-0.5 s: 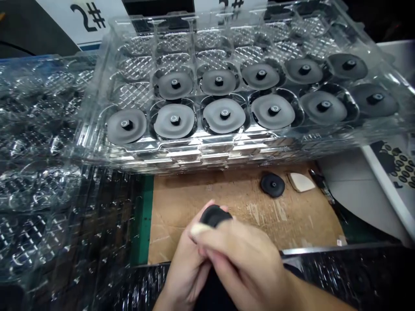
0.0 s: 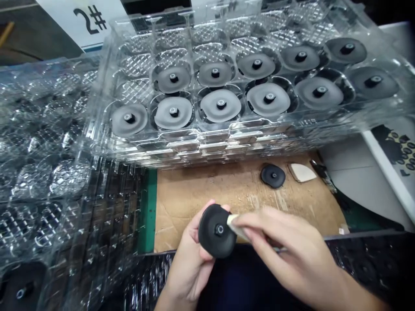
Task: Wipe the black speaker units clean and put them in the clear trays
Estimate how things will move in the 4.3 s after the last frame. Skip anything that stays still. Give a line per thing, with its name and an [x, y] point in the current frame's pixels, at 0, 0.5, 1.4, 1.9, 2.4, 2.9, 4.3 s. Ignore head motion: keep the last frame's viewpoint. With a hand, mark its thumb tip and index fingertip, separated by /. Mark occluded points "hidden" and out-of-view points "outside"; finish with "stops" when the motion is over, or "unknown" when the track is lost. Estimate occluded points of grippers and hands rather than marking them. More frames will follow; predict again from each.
cream wedge-shaped sponge: [237, 226] [207, 264] [244, 208] [236, 209] [238, 225] [242, 250] [258, 230]
black oval speaker unit: [217, 231] [212, 237] [219, 252] [202, 224] [197, 231] [205, 245] [217, 234]
left hand: [216, 240]/[211, 206] [221, 254]/[223, 221] [207, 270]/[213, 221] [191, 232]/[196, 207] [195, 243]/[195, 213] [191, 263]/[193, 216] [209, 250]/[212, 212]
right hand: [240, 237]/[224, 233] [239, 270]/[212, 276] [260, 202]/[252, 184] [233, 211]/[225, 205] [211, 264]/[190, 255] [245, 253]/[229, 248] [254, 236]/[243, 221]

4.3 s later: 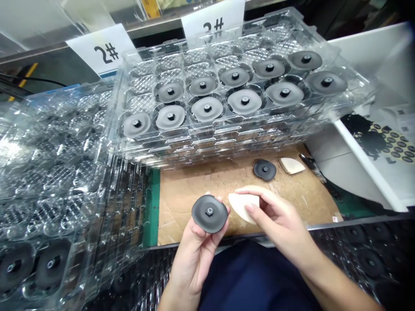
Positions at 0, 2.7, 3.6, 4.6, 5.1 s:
cream wedge-shaped sponge: [243, 206] [196, 206] hidden hidden [231, 233]
black oval speaker unit: [209, 213] [212, 232] [196, 211] [206, 216] [215, 221]
left hand: [201, 222]/[207, 197] [212, 250]/[215, 205] [184, 215]/[185, 195] [210, 228]/[208, 202] [212, 228]/[204, 198]
right hand: [240, 211]/[231, 200] [214, 208]/[198, 212] [219, 215]/[213, 213] [211, 227]/[194, 214] [247, 236]/[229, 228]

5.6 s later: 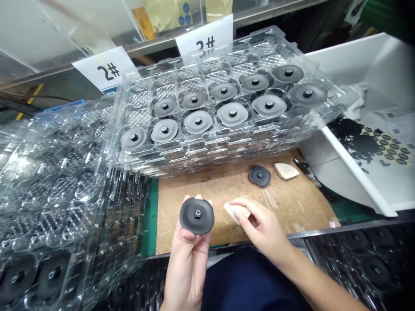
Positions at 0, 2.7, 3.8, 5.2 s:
cream wedge-shaped sponge: [233, 212] [170, 246] [183, 263] [182, 212]
black oval speaker unit: [197, 215] [201, 263] [183, 245] [176, 239]
left hand: [183, 226]/[187, 200] [192, 249]/[199, 214] [179, 257]/[184, 217] [157, 252]/[179, 216]
right hand: [235, 214]/[227, 207] [199, 241]/[181, 243] [197, 268]/[175, 265] [191, 215]/[176, 217]

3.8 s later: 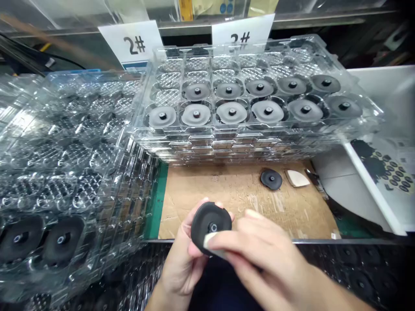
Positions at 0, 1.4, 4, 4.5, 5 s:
cream wedge-shaped sponge: [213, 244] [206, 197] hidden hidden [214, 203]
black oval speaker unit: [211, 227] [198, 222] hidden [224, 259] [204, 245]
left hand: [211, 237]/[210, 202] [182, 230]/[198, 201] unknown
right hand: [230, 250]/[210, 244] [217, 201]/[201, 200] unknown

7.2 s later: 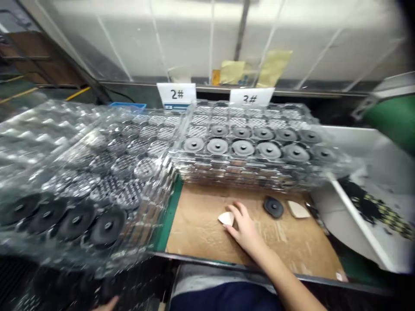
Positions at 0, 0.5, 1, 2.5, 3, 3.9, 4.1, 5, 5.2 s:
cream wedge-shaped sponge: [226, 219] [234, 219] [234, 219] [223, 221] [212, 217] [241, 219] [246, 219] [253, 225] [253, 230]
black oval speaker unit: hidden hidden outside [202, 211] [207, 215] [240, 232] [237, 232] [232, 224] [237, 222]
right hand: [230, 221]/[227, 209] [392, 122]/[390, 109] outside [226, 224]/[223, 220] [212, 219]/[202, 215] [249, 214]/[235, 212] [248, 218]/[240, 212] [251, 223]/[243, 220] [253, 228]/[245, 223]

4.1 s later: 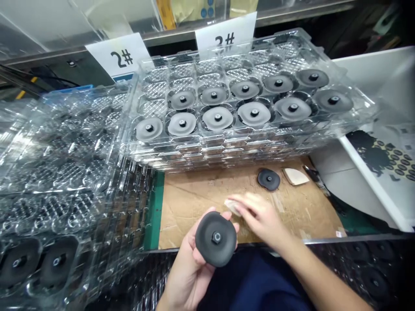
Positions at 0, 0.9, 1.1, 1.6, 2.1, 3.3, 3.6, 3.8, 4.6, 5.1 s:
cream wedge-shaped sponge: [233, 206] [241, 211] [242, 217] [216, 209] [238, 246] [236, 200] [239, 196] [221, 226] [255, 288] [245, 254]
black oval speaker unit: [216, 238] [214, 221] [220, 216] [219, 229] [224, 229] [201, 209] [202, 214] [208, 217] [206, 216] [219, 225]
left hand: [212, 245]/[213, 212] [203, 226]/[207, 204] [207, 221]/[211, 200] [218, 228]/[215, 203] [223, 236]/[215, 204] [191, 218]/[196, 195] [197, 226]/[192, 197] [212, 226]/[200, 198] [197, 222]/[201, 203] [219, 226]/[212, 202]
right hand: [236, 204]/[227, 198] [240, 209]/[231, 206] [242, 213]/[234, 208] [226, 221]/[209, 215] [253, 246]/[232, 237] [237, 204]/[232, 195] [242, 192]/[236, 189] [237, 226]/[225, 224] [243, 276]/[235, 286] [236, 239]/[222, 242]

